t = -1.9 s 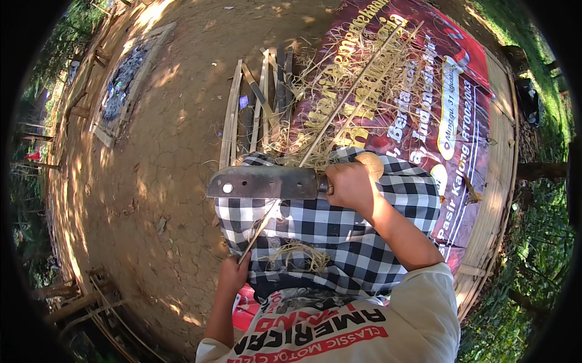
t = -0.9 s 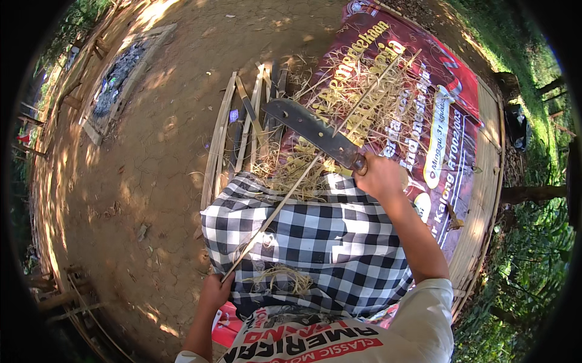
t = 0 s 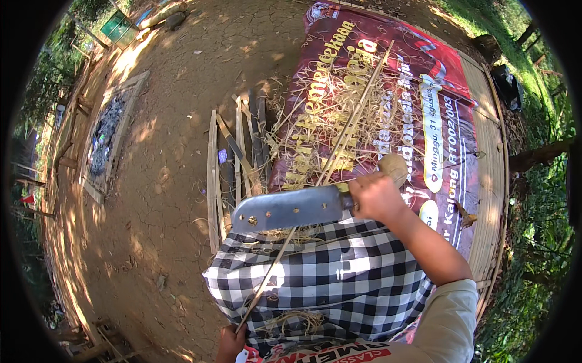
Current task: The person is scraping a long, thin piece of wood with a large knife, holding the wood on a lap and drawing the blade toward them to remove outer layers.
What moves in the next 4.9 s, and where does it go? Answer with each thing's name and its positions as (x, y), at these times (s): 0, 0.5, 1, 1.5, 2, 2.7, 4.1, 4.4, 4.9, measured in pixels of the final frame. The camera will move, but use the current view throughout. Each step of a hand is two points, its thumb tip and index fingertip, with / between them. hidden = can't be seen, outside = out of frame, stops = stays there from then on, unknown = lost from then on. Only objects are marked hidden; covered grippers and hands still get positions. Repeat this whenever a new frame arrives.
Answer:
large knife with wooden handle: (314, 206) (310, 204) (353, 127) (266, 258) (267, 259) (297, 217) (314, 159) (324, 153) (346, 149)
long thin bamboo strip: (321, 180) (316, 177) (314, 166) (299, 181) (289, 183) (299, 189) (300, 189) (302, 192) (316, 184)
left hand: (243, 326)/(241, 335) (242, 324)/(239, 334) (240, 323)/(241, 326) (240, 321)/(234, 327) (244, 321)/(234, 324) (249, 324)/(246, 332) (247, 325)/(245, 334) (247, 327)/(242, 336) (250, 320)/(246, 331)
right hand: (357, 200)/(359, 191) (353, 203)/(355, 196) (387, 162)/(393, 158) (307, 257)/(306, 246) (307, 260)/(309, 251) (341, 221)/(344, 214) (352, 187)/(359, 181) (362, 174)/(367, 168) (368, 176)/(374, 171)

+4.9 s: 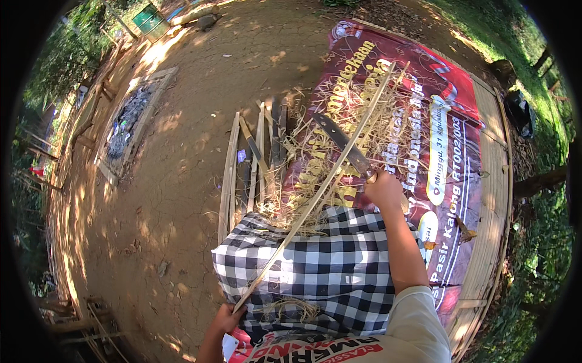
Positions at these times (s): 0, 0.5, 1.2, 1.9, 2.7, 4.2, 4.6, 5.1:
large knife with wooden handle: (353, 156) (407, 140) (329, 173) (326, 212) (334, 228) (344, 221) (337, 222) (336, 224)
long thin bamboo strip: (324, 187) (309, 195) (316, 200) (320, 222) (322, 228) (329, 219) (325, 222) (325, 224)
right hand: (371, 181)/(377, 178) (396, 169)/(402, 169) (349, 219)/(348, 212) (340, 264)/(341, 256) (344, 272)/(341, 265) stops

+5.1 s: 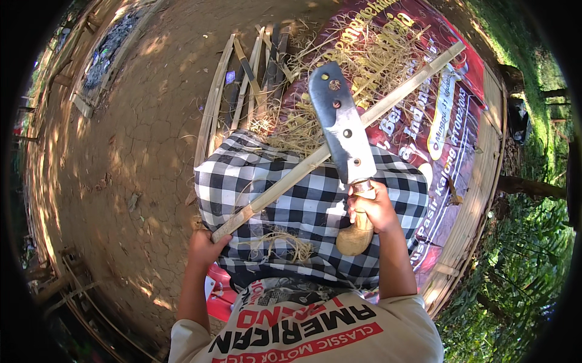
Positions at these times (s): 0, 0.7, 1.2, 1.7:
large knife with wooden handle: (349, 148) (343, 159) (355, 151) (327, 164)
right hand: (350, 201)/(350, 195) (339, 214)/(340, 207) (351, 207)/(351, 199) (338, 217)/(340, 211)

